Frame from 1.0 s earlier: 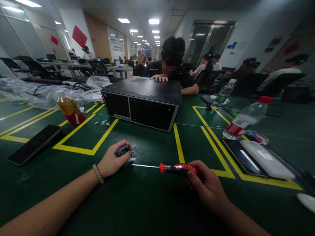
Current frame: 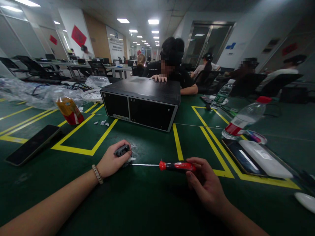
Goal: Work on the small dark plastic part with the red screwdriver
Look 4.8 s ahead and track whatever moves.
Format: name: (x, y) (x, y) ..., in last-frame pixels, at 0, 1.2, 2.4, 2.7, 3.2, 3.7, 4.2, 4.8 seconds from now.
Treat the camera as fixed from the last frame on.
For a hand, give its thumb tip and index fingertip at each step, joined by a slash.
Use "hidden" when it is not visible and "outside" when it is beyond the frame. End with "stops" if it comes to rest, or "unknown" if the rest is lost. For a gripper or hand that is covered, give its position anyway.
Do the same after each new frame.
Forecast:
right hand: (187, 172)/(185, 162) (185, 174)/(183, 160) (186, 175)/(183, 163) (185, 174)/(185, 162) (187, 169)/(185, 165) (186, 170)/(182, 166) (187, 170)/(185, 179) (184, 174)/(185, 160)

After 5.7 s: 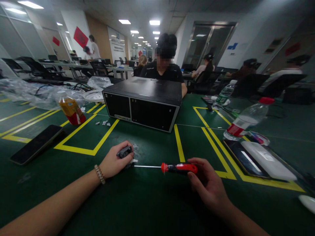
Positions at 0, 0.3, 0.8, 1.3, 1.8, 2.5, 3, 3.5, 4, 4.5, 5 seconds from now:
right hand: (188, 172)/(187, 162) (188, 173)/(187, 162) (187, 170)/(186, 169) (185, 174)/(185, 160) (186, 171)/(183, 163) (186, 172)/(185, 162) (188, 171)/(184, 163) (187, 170)/(185, 169) (190, 172)/(187, 163) (190, 169)/(188, 172) (188, 172)/(188, 165)

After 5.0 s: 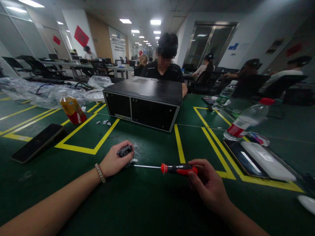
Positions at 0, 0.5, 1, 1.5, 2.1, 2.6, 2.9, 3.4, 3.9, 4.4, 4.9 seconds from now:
right hand: (188, 171)/(188, 165) (191, 175)/(188, 163) (191, 169)/(186, 170) (189, 173)/(188, 165) (190, 170)/(188, 172) (189, 170)/(187, 164) (189, 173)/(186, 164) (189, 170)/(187, 171) (190, 168)/(186, 160) (191, 167)/(188, 163) (189, 169)/(187, 167)

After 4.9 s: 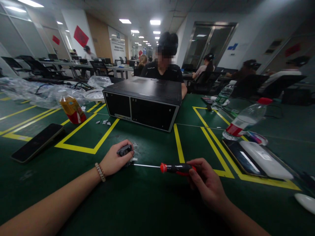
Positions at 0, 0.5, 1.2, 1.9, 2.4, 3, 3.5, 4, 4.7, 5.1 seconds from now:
right hand: (188, 168)/(186, 166) (187, 169)/(185, 159) (186, 167)/(184, 164) (191, 168)/(189, 165) (189, 170)/(188, 164) (188, 169)/(186, 168) (188, 171)/(187, 162) (189, 167)/(186, 167) (189, 167)/(187, 167) (189, 168)/(188, 162)

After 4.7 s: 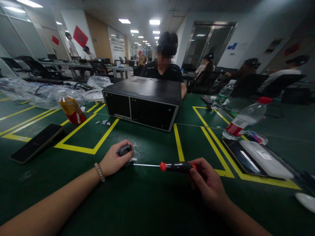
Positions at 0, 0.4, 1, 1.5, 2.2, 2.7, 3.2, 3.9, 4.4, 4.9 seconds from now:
right hand: (189, 167)/(187, 167) (189, 168)/(188, 162) (189, 166)/(189, 164) (187, 169)/(187, 159) (187, 168)/(187, 164) (188, 169)/(186, 162) (189, 167)/(186, 166) (188, 170)/(187, 160) (188, 168)/(187, 161) (189, 167)/(187, 168)

